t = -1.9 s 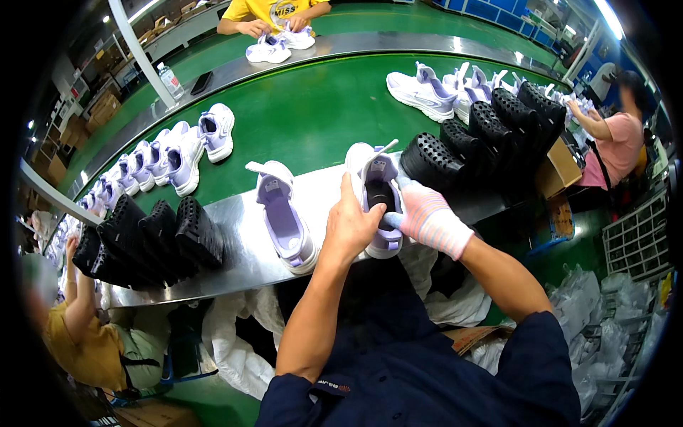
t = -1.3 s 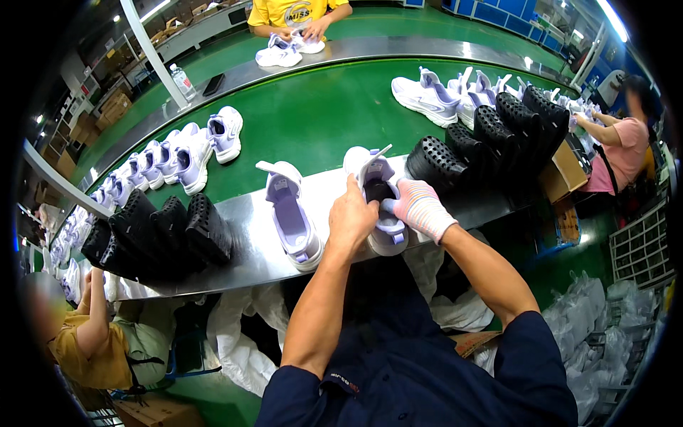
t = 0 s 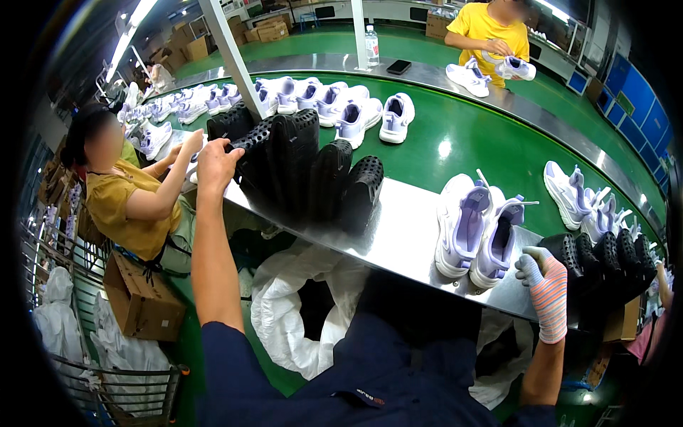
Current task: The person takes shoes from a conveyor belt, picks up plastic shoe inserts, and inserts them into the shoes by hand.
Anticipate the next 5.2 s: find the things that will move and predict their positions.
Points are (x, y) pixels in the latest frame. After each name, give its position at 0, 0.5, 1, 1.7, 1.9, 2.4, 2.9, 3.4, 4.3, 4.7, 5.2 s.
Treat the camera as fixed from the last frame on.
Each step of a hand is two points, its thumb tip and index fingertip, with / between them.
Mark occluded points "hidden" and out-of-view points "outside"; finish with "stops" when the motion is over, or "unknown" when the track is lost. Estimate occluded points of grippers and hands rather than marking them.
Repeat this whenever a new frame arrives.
white and lavender sneaker: (462, 226) (462, 226) (462, 226) (472, 235) (475, 243) (470, 244) (476, 236) (480, 239) (486, 188) (499, 164) (499, 164)
white and lavender sneaker: (497, 237) (497, 237) (497, 237) (497, 237) (497, 237) (497, 237) (497, 237) (497, 237) (513, 201) (524, 168) (524, 168)
white and lavender sneaker: (566, 195) (566, 195) (566, 195) (566, 195) (566, 195) (566, 195) (566, 195) (566, 195) (566, 195) (566, 195) (552, 188)
black perforated shoe insert: (499, 235) (499, 235) (499, 235) (499, 235) (499, 235) (499, 235) (499, 235) (499, 235) (506, 187) (517, 161) (517, 161)
black perforated shoe insert: (254, 139) (505, 261) (473, 278) (498, 254) (486, 233) (477, 243) (480, 231) (484, 232) (480, 180) (490, 154) (490, 154)
left hand: (236, 150)/(219, 139) (475, 329)/(470, 304) (460, 235)/(462, 228) (478, 208)/(469, 202) (485, 218)/(475, 217) (473, 217)/(470, 219) (476, 243)/(455, 208) (466, 236)/(461, 214) (502, 219)/(491, 203) (562, 206)/(570, 188) (579, 226)/(579, 205)
right hand: (524, 258)/(523, 252) (512, 280)/(490, 245) (476, 322)/(512, 273) (505, 264)/(518, 268) (488, 253)/(494, 250) (483, 236)/(489, 230) (482, 246)/(501, 236) (485, 238)/(496, 235) (517, 285)/(525, 283) (513, 291)/(519, 287) (512, 293)/(518, 288)

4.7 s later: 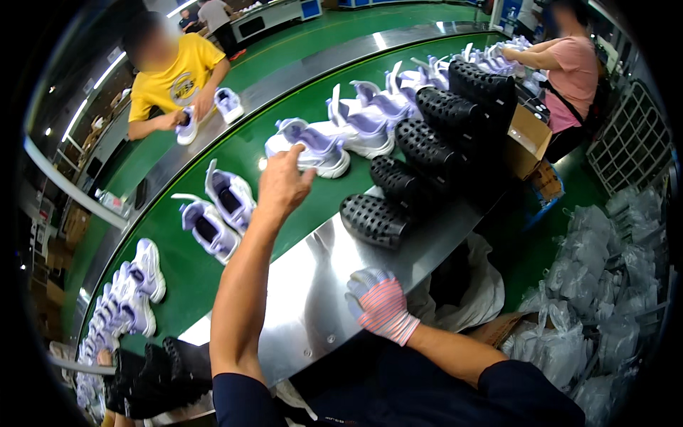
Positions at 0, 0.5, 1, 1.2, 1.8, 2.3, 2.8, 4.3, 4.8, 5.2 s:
white and lavender sneaker: (309, 148) (301, 153) (189, 138) (178, 271) (240, 344) (236, 355) stops
white and lavender sneaker: (361, 130) (361, 130) (275, 139) (264, 285) (287, 320) (294, 324) (298, 316) (258, 324) (307, 302) (319, 297)
black perforated shoe insert: hidden hidden hidden hidden hidden hidden hidden (354, 356) (334, 316) (310, 281)
left hand: (309, 172)/(299, 147) (362, 146)/(344, 127) (249, 169)/(226, 155) (260, 312)/(233, 298) (289, 364)/(270, 340) (267, 285)/(262, 284) (261, 278)/(273, 278) (314, 353)/(309, 302) (285, 267)/(272, 265) (300, 253)/(298, 244)
right hand: (349, 298)/(352, 285) (351, 300)/(353, 287) (349, 296)/(352, 284) (358, 296)/(358, 283) (342, 348)/(339, 317) (333, 345)/(326, 324) (348, 340)/(351, 306) (384, 366)/(391, 335) (348, 312)/(377, 305) (315, 291)/(319, 273)

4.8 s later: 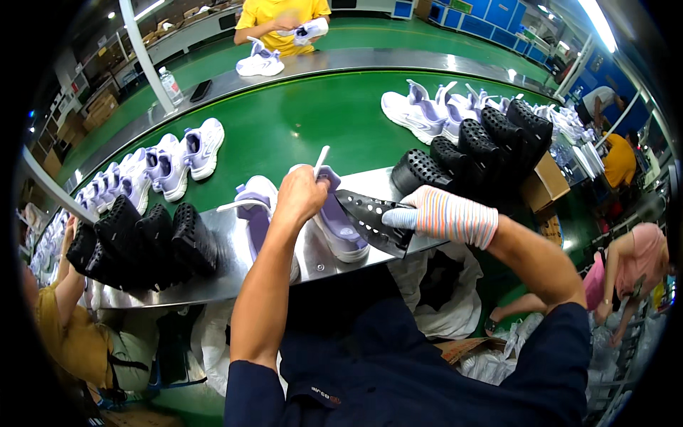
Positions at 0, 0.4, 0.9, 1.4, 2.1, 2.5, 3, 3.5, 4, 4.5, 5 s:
white and lavender sneaker: (259, 222) (259, 222) (259, 222) (259, 222) (259, 222) (259, 222) (259, 222) (292, 223) (307, 235) (323, 232) (329, 232)
white and lavender sneaker: (336, 219) (351, 217) (353, 204) (338, 198) (319, 197) stops
black perforated shoe insert: (374, 220) (349, 201) (347, 196) (349, 197) (331, 197) (331, 197) (331, 197) (331, 197) hidden hidden hidden
black perforated shoe insert: hidden hidden hidden hidden (112, 241) (304, 239) (312, 275) (321, 228) (321, 214) (336, 206) (335, 212)
left hand: (331, 183)/(316, 180) (349, 178)/(347, 172) (351, 208)/(317, 181) (299, 250)/(273, 239) (102, 260)/(88, 258) (292, 300)/(251, 288) (272, 238)/(265, 232) (278, 189)/(263, 169) (276, 200)/(286, 182) (292, 204)/(296, 187) (307, 201)/(302, 185)
right hand: (386, 221)/(404, 234) (348, 212)/(355, 201) (358, 200)/(365, 188) (349, 198)/(367, 192) (357, 223)/(358, 217) (283, 267)/(269, 247) (321, 306)/(331, 248) (334, 244)/(359, 238) (338, 220)/(350, 206) (368, 226)/(363, 208) (354, 227)/(357, 221)

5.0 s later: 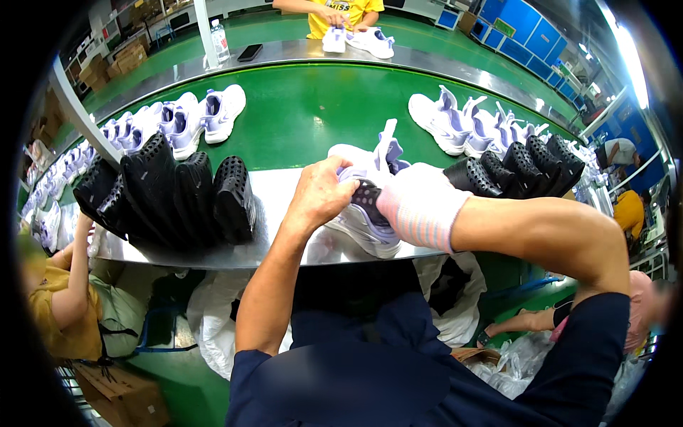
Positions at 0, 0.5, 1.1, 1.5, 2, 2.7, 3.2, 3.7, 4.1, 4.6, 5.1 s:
white and lavender sneaker: (361, 219) (362, 215) (361, 216) (363, 220) (350, 219) (322, 190) (346, 44) stops
white and lavender sneaker: (384, 158) (384, 158) (384, 158) (384, 158) (384, 158) (385, 171) (421, 48) stops
white and lavender sneaker: (439, 122) (439, 122) (439, 122) (439, 122) (439, 122) (439, 122) (439, 122) (424, 108) (417, 96) (357, 176) (355, 181)
white and lavender sneaker: (478, 131) (478, 131) (478, 131) (478, 131) (478, 131) (478, 131) (478, 131) (466, 125) (468, 125) (395, 188) (395, 188)
black perforated shoe insert: hidden hidden hidden hidden hidden (372, 178) (378, 126) (382, 91) hidden hidden hidden
black perforated shoe insert: (369, 201) (381, 202) (397, 197) (374, 206) (355, 215) (329, 198) (324, 97) (324, 97) hidden hidden hidden
nested bunch of black shoe inserts: hidden hidden hidden hidden hidden (528, 169) (528, 169) (528, 169) (528, 169) (528, 169) (503, 222)
left hand: (353, 183)/(349, 166) (352, 190)/(340, 153) (343, 206)/(338, 187) (349, 212)/(349, 193) (336, 203)/(336, 182) (392, 239)/(380, 199) (414, 124)/(418, 102) (460, 136)/(445, 126) (444, 144)/(434, 128) (375, 225)/(379, 202) (478, 212)/(478, 204)
right hand: (403, 216)/(404, 211) (384, 199)/(400, 186) (401, 190)/(427, 197) (376, 209)/(390, 201) (363, 207)/(361, 201) (399, 199)/(399, 191) (414, 230)/(421, 220) (409, 232)/(414, 221) (467, 233)/(475, 223) (524, 182)/(542, 176) (535, 233)/(520, 226)

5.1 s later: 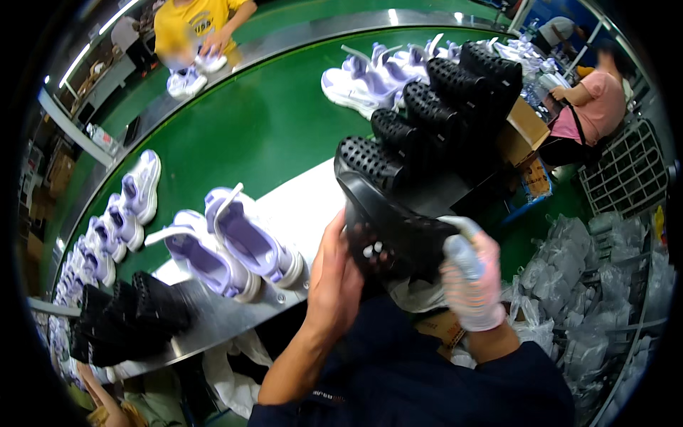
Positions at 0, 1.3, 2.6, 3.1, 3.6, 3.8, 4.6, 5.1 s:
nested bunch of black shoe inserts: (393, 230) (364, 297) (360, 300) (387, 271) (437, 105) stops
black perforated shoe insert: hidden hidden hidden hidden hidden hidden (474, 57) (297, 292)
left hand: (346, 236)/(355, 212) (350, 306)/(355, 311) (343, 304)/(332, 289) (395, 302)/(379, 257) (276, 310)/(271, 303) (255, 293)/(233, 269) (273, 291)/(260, 270) (272, 245)/(261, 217)
right hand: (448, 232)/(430, 216) (402, 300)/(377, 299) (394, 317)/(398, 297) (405, 307)/(413, 254) (443, 121)/(466, 100) (453, 121)/(474, 100) (481, 73)/(501, 59) (346, 299)/(359, 257)

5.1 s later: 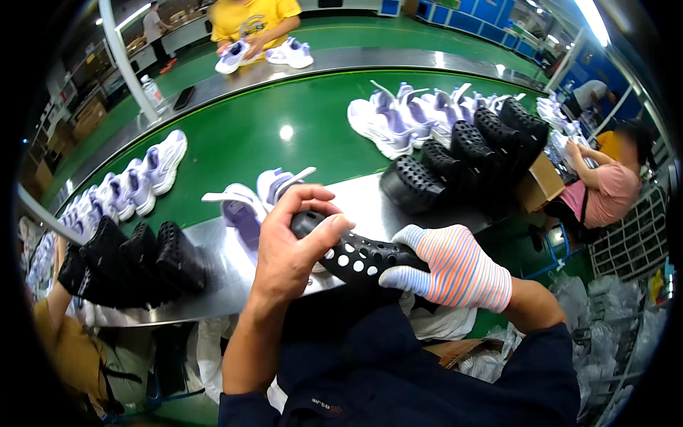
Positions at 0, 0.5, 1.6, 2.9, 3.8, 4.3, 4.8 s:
white and lavender sneaker: (245, 219) (245, 219) (245, 219) (245, 219) (277, 229) (289, 241) (294, 237)
white and lavender sneaker: (283, 192) (308, 237) (324, 208) (312, 205) stops
black perforated shoe insert: (357, 256) (323, 222) (330, 204) (325, 216) hidden hidden hidden
black perforated shoe insert: hidden hidden hidden (262, 271) (302, 235) (293, 233) (285, 216)
left hand: (339, 218)/(328, 196) (294, 194)/(288, 177) (320, 243)/(290, 216) (264, 341)/(202, 286) (261, 203)/(256, 198) (268, 215)/(268, 215) (270, 210)/(265, 205)
right hand: (386, 278)/(400, 248) (337, 218)/(356, 214) (343, 203)/(351, 203) (268, 292)/(246, 272) (318, 222)/(341, 214) (289, 225)/(295, 223) (289, 220)/(290, 213)

